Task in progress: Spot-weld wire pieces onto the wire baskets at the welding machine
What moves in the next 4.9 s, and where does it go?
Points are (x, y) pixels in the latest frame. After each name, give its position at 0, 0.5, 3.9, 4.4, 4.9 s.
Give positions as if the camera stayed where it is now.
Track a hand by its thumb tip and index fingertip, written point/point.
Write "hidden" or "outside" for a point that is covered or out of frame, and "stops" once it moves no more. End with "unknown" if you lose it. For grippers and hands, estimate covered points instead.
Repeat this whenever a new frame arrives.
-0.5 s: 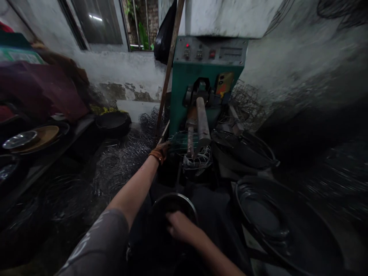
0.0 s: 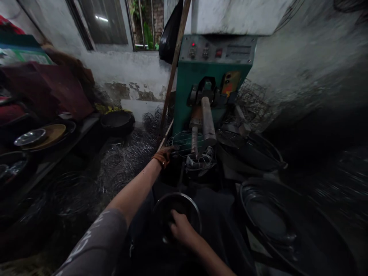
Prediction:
right hand: (171, 226)/(165, 220) (194, 178)/(197, 181) (175, 235)/(167, 228) (172, 224)/(169, 221) (174, 254)/(172, 243)

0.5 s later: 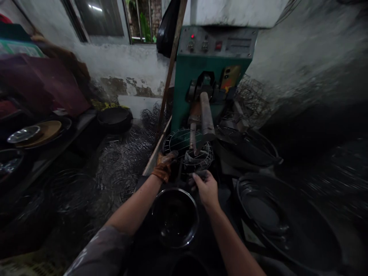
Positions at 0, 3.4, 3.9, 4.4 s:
right hand: (193, 173)/(195, 177) (174, 229)/(167, 222) (171, 218)/(168, 215) (173, 247)/(171, 236)

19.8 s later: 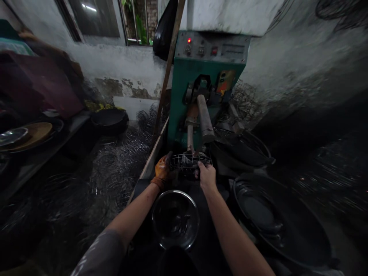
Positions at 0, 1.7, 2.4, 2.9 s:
right hand: (195, 158)/(199, 164) (204, 158)/(208, 164) (207, 160)/(211, 166) (208, 163)/(211, 168)

